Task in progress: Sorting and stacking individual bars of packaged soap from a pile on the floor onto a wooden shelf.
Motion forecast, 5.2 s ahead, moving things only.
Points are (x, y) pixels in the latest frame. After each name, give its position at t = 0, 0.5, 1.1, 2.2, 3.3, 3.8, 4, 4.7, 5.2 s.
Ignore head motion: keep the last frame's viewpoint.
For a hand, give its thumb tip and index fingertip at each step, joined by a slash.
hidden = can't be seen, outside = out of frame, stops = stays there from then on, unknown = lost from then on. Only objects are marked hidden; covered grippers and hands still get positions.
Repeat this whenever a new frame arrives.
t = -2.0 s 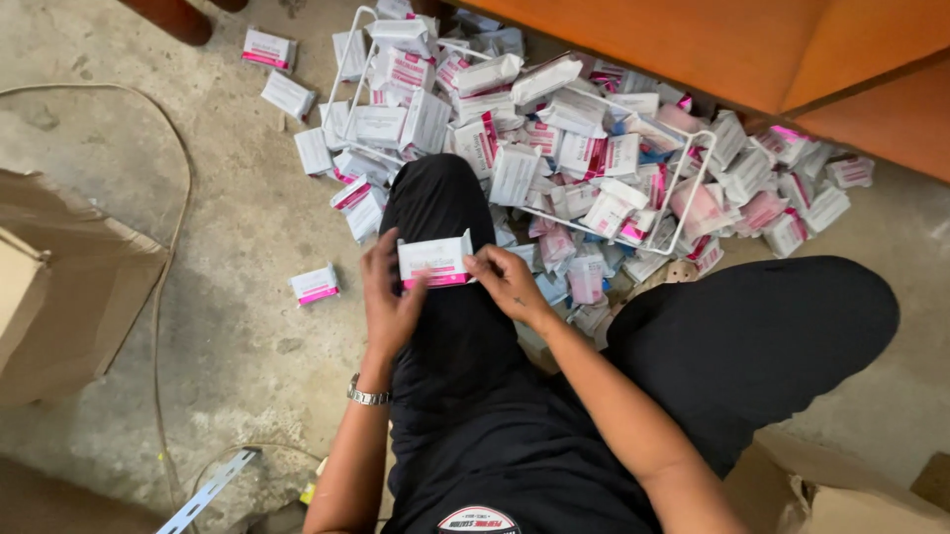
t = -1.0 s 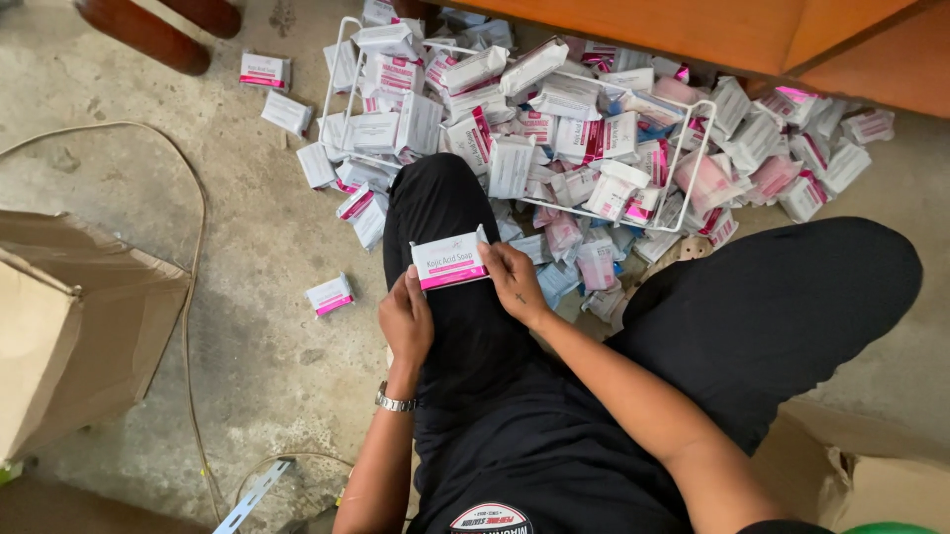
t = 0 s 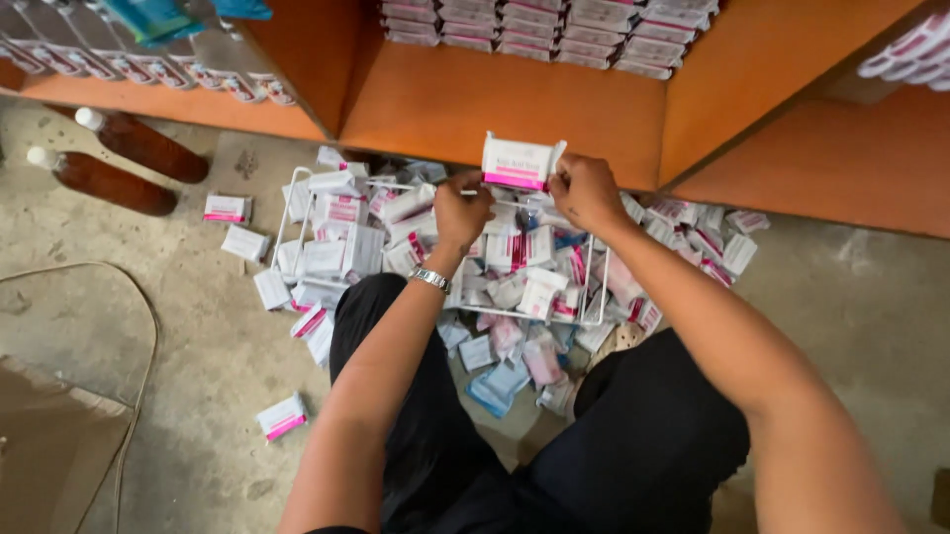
white and pink wrapped soap bar: (520, 163) (540, 157) (527, 159) stops
white and pink wrapped soap bar: (459, 207) (459, 207) (464, 199) (488, 251) (480, 268) (481, 254) (483, 251) (494, 248) (502, 242)
left hand: (485, 188)/(486, 178) (525, 185)/(513, 164) (461, 218)/(447, 187) (477, 268)/(482, 264) (440, 269)/(480, 281) (442, 269)/(466, 273) (440, 269)/(464, 273) (455, 264)/(460, 283) (470, 260)/(475, 264)
right hand: (551, 176)/(561, 177) (565, 186)/(571, 171) (543, 202)/(550, 182) (501, 247)/(511, 245) (499, 231)/(498, 246) (510, 221)/(516, 228) (512, 218)/(514, 227) (531, 216)/(526, 226) (538, 220)/(533, 228)

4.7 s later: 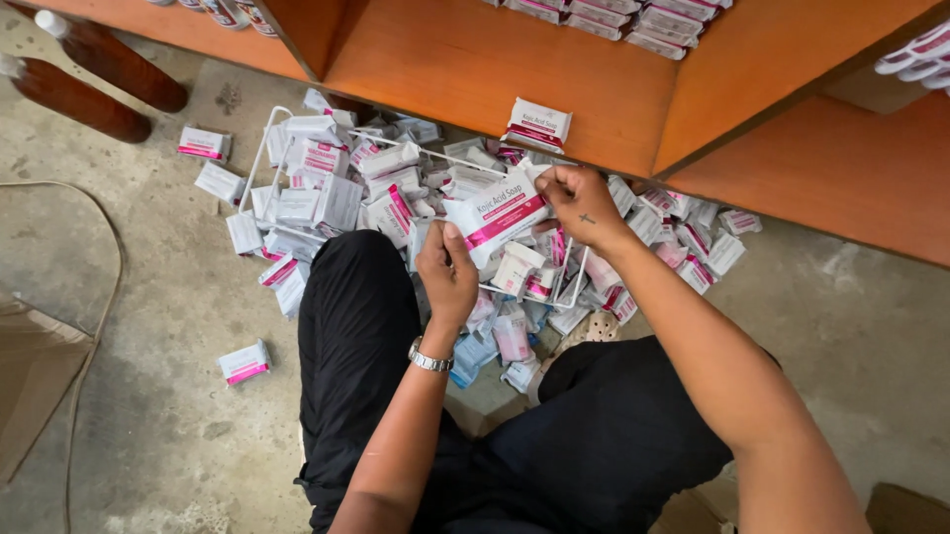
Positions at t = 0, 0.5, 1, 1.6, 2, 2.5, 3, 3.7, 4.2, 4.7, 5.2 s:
white and pink wrapped soap bar: (497, 212) (505, 207) (553, 154) (553, 111) (556, 107) (549, 106) (535, 112) stops
white and pink wrapped soap bar: hidden hidden hidden hidden hidden hidden hidden hidden hidden (485, 219) (525, 203)
left hand: (453, 226)/(456, 247) (468, 224)/(473, 229) (510, 153)/(510, 155) (511, 115)/(515, 108) (519, 118)/(527, 117) (510, 136)/(497, 118) (530, 254)/(512, 222) (486, 248)/(470, 201) (486, 242)/(469, 201) (476, 240)/(470, 225) (518, 242)/(497, 198)
right hand: (537, 183)/(531, 193) (542, 189)/(537, 197) (581, 172)/(576, 160) (570, 153)/(569, 131) (573, 150)/(570, 127) (567, 148)/(567, 122) (545, 182)/(542, 172) (553, 242)/(550, 234) (550, 240)/(548, 232) (529, 225)/(537, 222) (547, 173)/(538, 180)

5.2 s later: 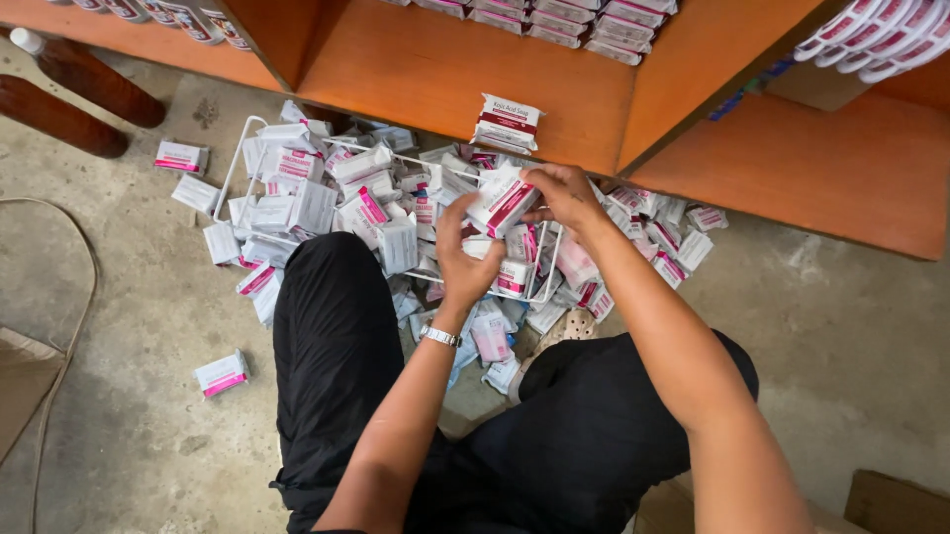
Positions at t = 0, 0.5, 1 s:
white and pink wrapped soap bar: (503, 202) (462, 224) (470, 234)
left hand: (498, 239)/(476, 196) (439, 229)/(449, 228) (425, 234)/(450, 230)
right hand: (524, 173)/(516, 181) (483, 222)/(494, 217) (487, 201)/(501, 211)

